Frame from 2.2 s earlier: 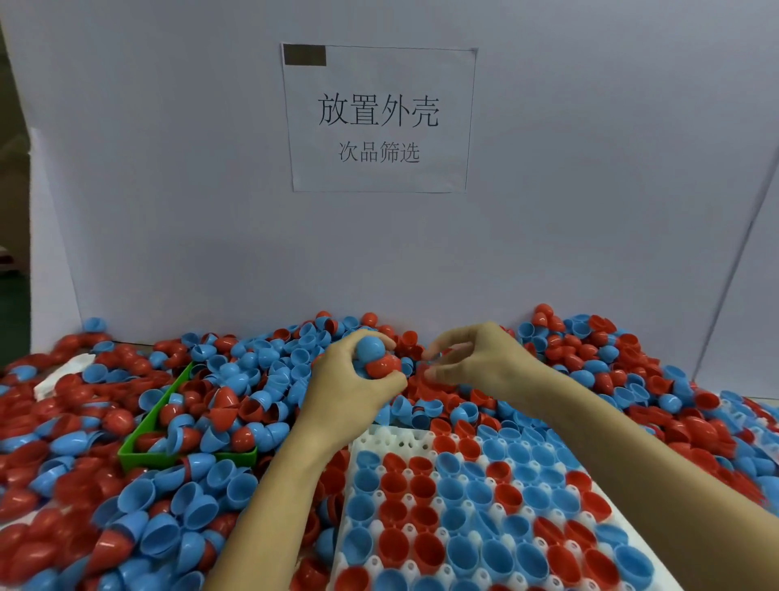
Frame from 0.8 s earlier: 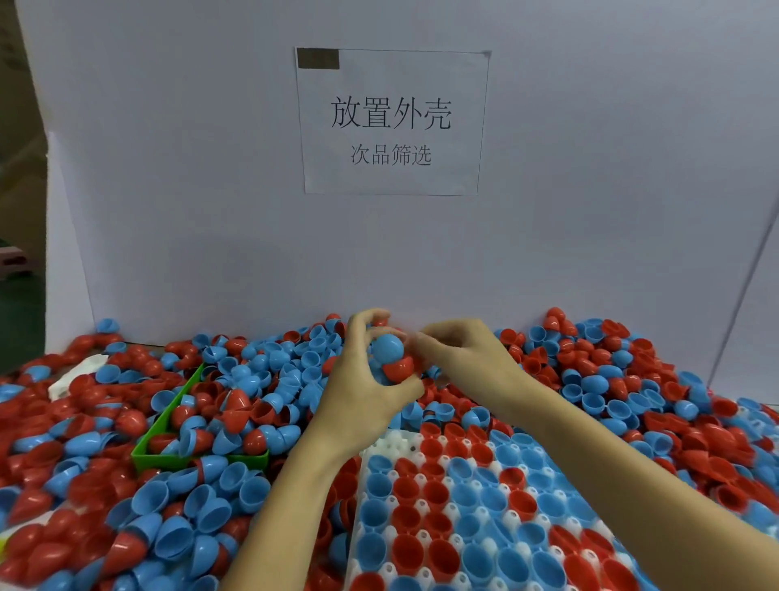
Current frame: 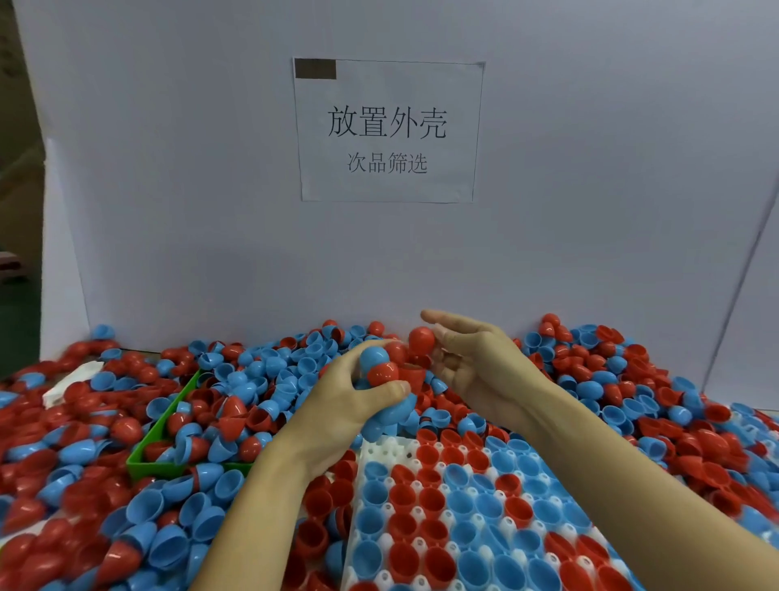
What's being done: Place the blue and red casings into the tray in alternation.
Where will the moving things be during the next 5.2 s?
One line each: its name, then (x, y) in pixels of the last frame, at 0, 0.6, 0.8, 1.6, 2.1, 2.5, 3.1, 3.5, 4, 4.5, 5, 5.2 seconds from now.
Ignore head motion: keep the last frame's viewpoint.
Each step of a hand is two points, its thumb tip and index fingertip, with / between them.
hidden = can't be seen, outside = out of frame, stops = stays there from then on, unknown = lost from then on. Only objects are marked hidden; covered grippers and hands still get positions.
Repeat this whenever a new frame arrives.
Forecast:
handful of blue and red casings: (382, 378) (366, 375) (367, 376) (344, 369) (348, 371) (353, 372) (381, 383) (372, 385) (379, 388) (332, 372) (326, 369) (325, 370)
red plastic casing: (420, 342) (397, 359) (403, 360) (420, 373) (401, 436) (400, 452) (404, 440) stops
blue plastic casing: hidden hidden hidden hidden hidden hidden (382, 366) (403, 355) (413, 351) (396, 400) (379, 445) (377, 446)
left hand: (411, 383)/(415, 349) (390, 372)/(391, 340) (394, 373)/(395, 343) (368, 367)/(360, 365) (370, 369)/(361, 367) (373, 374)/(363, 372) (409, 399)/(379, 329) (408, 386)/(404, 356) (388, 371)/(375, 388) (338, 356)/(338, 366) (331, 351)/(333, 361) (329, 352)/(330, 361)
right hand: (428, 333)/(415, 318) (417, 360)/(404, 348) (423, 351)/(405, 353) (420, 375)/(422, 383) (413, 434)/(414, 433) (409, 435)/(409, 433) (366, 368)/(370, 358) (408, 332)/(397, 333) (424, 340)/(411, 334) (388, 403)/(388, 388) (379, 438)/(374, 430) (381, 434)/(378, 429)

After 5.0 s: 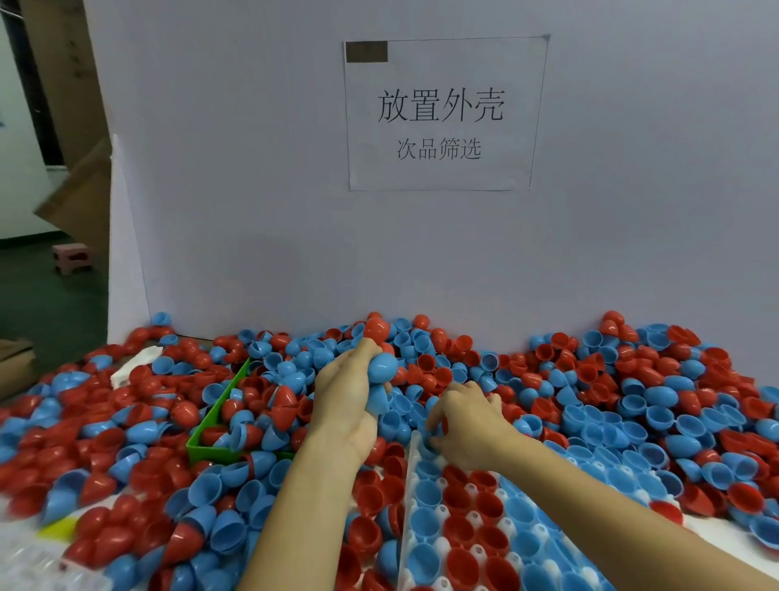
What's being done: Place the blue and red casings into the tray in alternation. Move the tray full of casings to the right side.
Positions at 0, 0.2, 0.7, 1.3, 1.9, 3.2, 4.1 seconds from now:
handful of blue and red casings: (379, 363) (378, 364) (318, 355) hidden hidden hidden hidden
white tray filled with casings: (531, 540) (531, 540) (531, 540) (531, 540) (530, 574) (526, 590) (524, 568)
left hand: (384, 345)/(386, 355) (381, 345)/(384, 355) (341, 339)/(331, 355) (379, 398)/(346, 373) (445, 431)/(438, 470) (403, 481)/(386, 551) (394, 492)/(420, 503)
right hand: (429, 436)/(423, 427) (431, 432)/(428, 427) (436, 427)/(430, 422) (708, 509)/(688, 504) (725, 548)/(723, 587) (714, 575)/(715, 588) (720, 568)/(712, 571)

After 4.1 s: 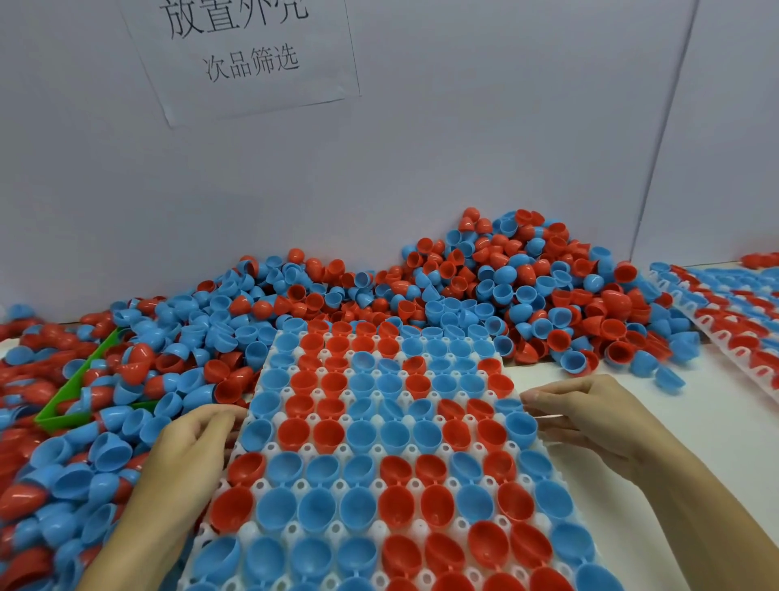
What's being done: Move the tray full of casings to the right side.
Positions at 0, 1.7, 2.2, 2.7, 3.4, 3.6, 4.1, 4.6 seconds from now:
white tray filled with casings: (389, 441) (493, 421) (714, 531) outside outside outside outside outside
right hand: (522, 397)/(515, 401) (697, 364)/(667, 368) outside outside outside outside outside outside

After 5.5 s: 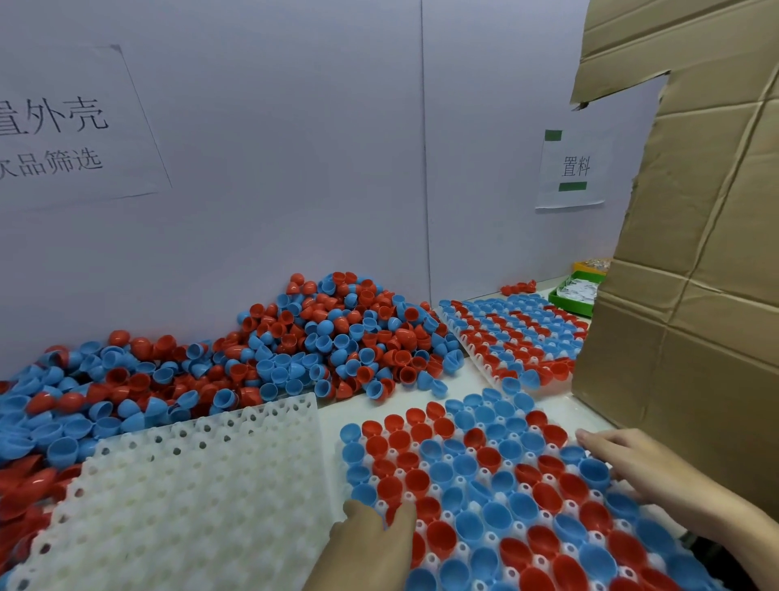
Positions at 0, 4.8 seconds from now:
white tray filled with casings: (505, 502) (501, 329)

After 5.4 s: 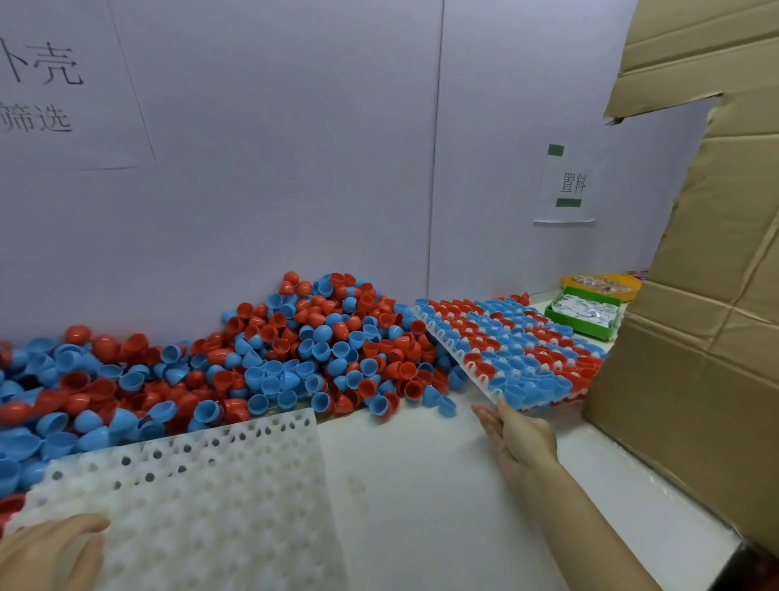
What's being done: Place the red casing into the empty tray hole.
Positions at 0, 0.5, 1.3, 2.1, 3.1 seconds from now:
white tray filled with casings: (511, 340) (511, 335) (469, 341) stops
empty white tray: hidden (191, 525) (210, 546) (221, 525) (216, 542)

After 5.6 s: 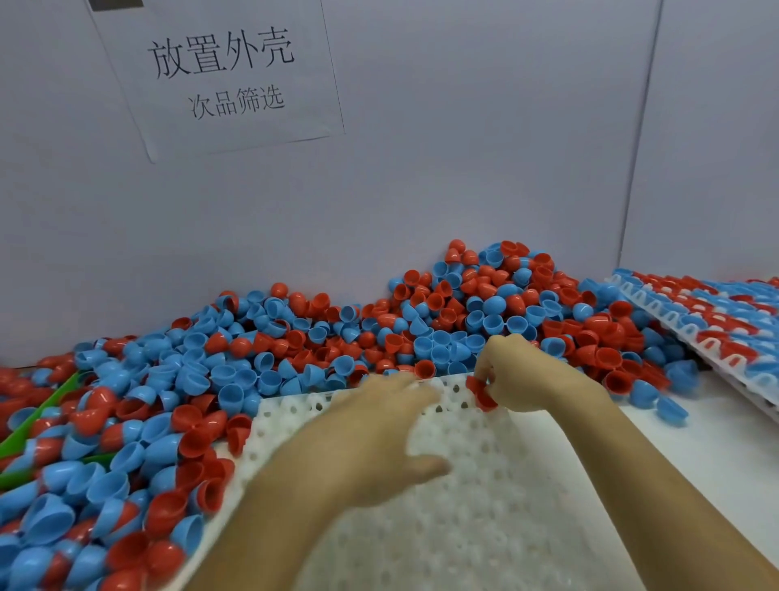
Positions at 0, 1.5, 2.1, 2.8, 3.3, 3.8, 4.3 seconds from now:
empty white tray: (396, 494) (382, 519) stops
red plastic casing: (481, 391) (579, 491) (597, 589) outside stops
red plastic casing: hidden hidden hidden (521, 373) (528, 366) (431, 430) (449, 458)
left hand: (463, 474)/(459, 390) outside/(549, 503) outside/(524, 513) outside/(523, 516) outside/(522, 514) (435, 450)/(407, 401) (439, 476)/(436, 415)
right hand: (488, 388)/(478, 391) (558, 488)/(556, 491) (590, 589)/(554, 553) (522, 389)/(503, 363) (524, 374)/(525, 379) (446, 456)/(439, 446) (448, 456)/(436, 448)

